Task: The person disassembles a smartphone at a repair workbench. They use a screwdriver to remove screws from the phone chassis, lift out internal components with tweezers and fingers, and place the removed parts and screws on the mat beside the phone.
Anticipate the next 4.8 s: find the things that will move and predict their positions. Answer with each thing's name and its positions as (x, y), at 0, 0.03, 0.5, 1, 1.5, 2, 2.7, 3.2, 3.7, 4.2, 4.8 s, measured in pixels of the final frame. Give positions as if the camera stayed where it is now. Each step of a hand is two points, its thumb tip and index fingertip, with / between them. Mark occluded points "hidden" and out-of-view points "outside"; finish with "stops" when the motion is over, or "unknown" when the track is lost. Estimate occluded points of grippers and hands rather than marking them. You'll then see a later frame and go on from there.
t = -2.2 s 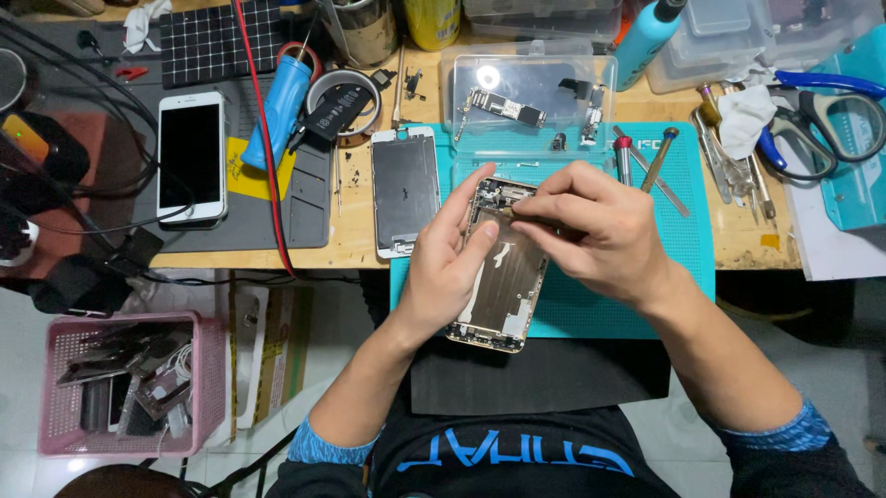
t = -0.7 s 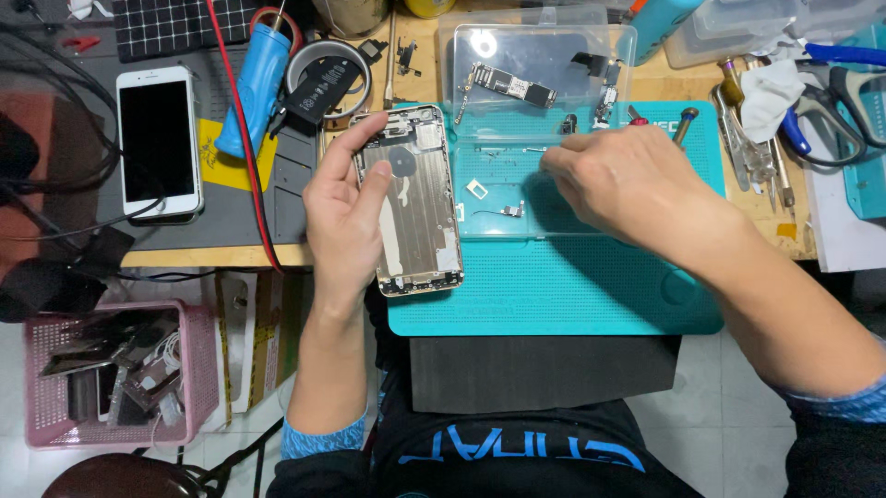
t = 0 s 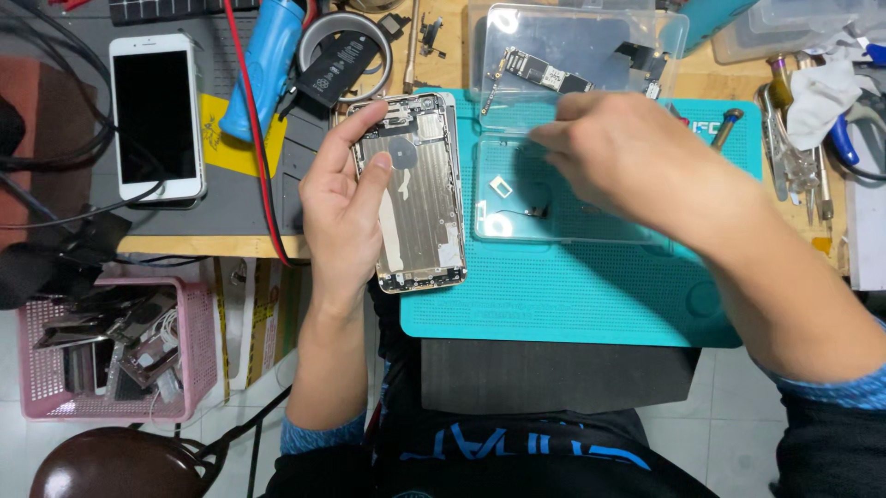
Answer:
gold phone chassis: (413, 192) (414, 192) (431, 185) (433, 188) (433, 190) (431, 174) (423, 172) (426, 174) (506, 196) (515, 200) (412, 169)
brass precision screwdriver: hidden hidden (657, 157) (649, 164) (642, 157) (631, 169) (595, 164) (601, 159) (640, 187) (629, 196) (623, 189)
left hand: (390, 157)/(383, 106) (392, 156)/(384, 105) (416, 149)/(415, 99) (411, 156)/(402, 98) (413, 163)/(427, 151) (415, 161)/(422, 141) (408, 162)/(423, 146) (421, 169)/(429, 148) (525, 210)/(519, 177) (535, 215)/(529, 189) (419, 169)/(409, 142)
right hand: (561, 162)/(548, 144) (575, 163)/(556, 140) (655, 173)/(638, 137) (636, 179)/(628, 149) (629, 166)/(630, 146) (611, 173)/(615, 157) (585, 174)/(578, 156) (586, 169)/(586, 149) (621, 193)/(611, 166) (605, 204)/(600, 178) (605, 195)/(600, 179)

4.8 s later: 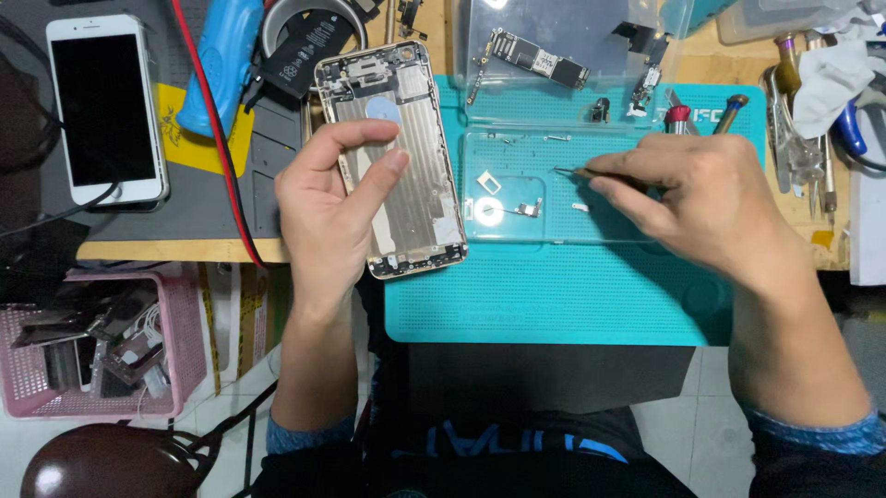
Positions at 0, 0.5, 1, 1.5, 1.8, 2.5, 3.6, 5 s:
brass precision screwdriver: (617, 178) (666, 157) (684, 138) (654, 80) (576, 86) (693, 65) (600, 118) (727, 114)
left hand: (402, 160)/(391, 131) (403, 160)/(392, 132) (400, 165)/(389, 137) (402, 168)/(391, 141) (404, 170)/(393, 142) (393, 162)/(383, 134) (389, 165)/(378, 137) (385, 159)/(374, 111)
right hand: (599, 185)/(594, 167) (649, 165)/(647, 139) (680, 147)/(687, 120) (634, 93)/(633, 92) (562, 96)/(577, 100) (682, 64)/(683, 69) (594, 134)/(613, 139) (749, 89)/(732, 109)

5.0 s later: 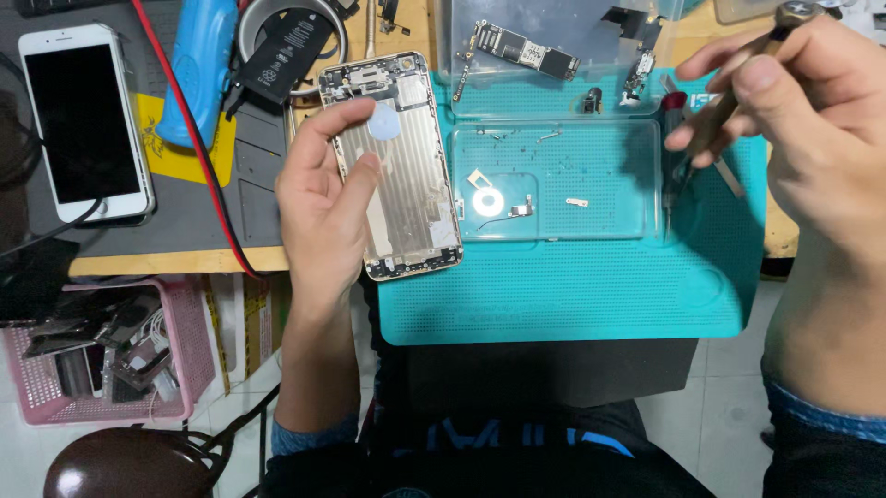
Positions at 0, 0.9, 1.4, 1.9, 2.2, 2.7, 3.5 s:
gold phone chassis: (392, 166) (469, 145) (482, 148) (436, 134) (381, 139) (364, 124) (406, 100)
brass precision screwdriver: (728, 97) (665, 140) (685, 128) (685, 112) (703, 105) (726, 43) outside
black flex cable assembly: (642, 50) (642, 50) (642, 50) (642, 50) (642, 50) (642, 50) (716, 24)
left hand: (377, 158)/(363, 109) (446, 131)/(410, 24) (461, 140)/(421, 44) (413, 130)/(404, 57) (365, 134)/(335, 55) (352, 140)/(342, 90) (384, 112)/(398, 91)
right hand: (751, 69)/(733, 91) (665, 151)/(690, 147) (711, 129)/(742, 137) (701, 137)/(681, 86) (687, 119)/(666, 99) (679, 84)/(710, 30) outside

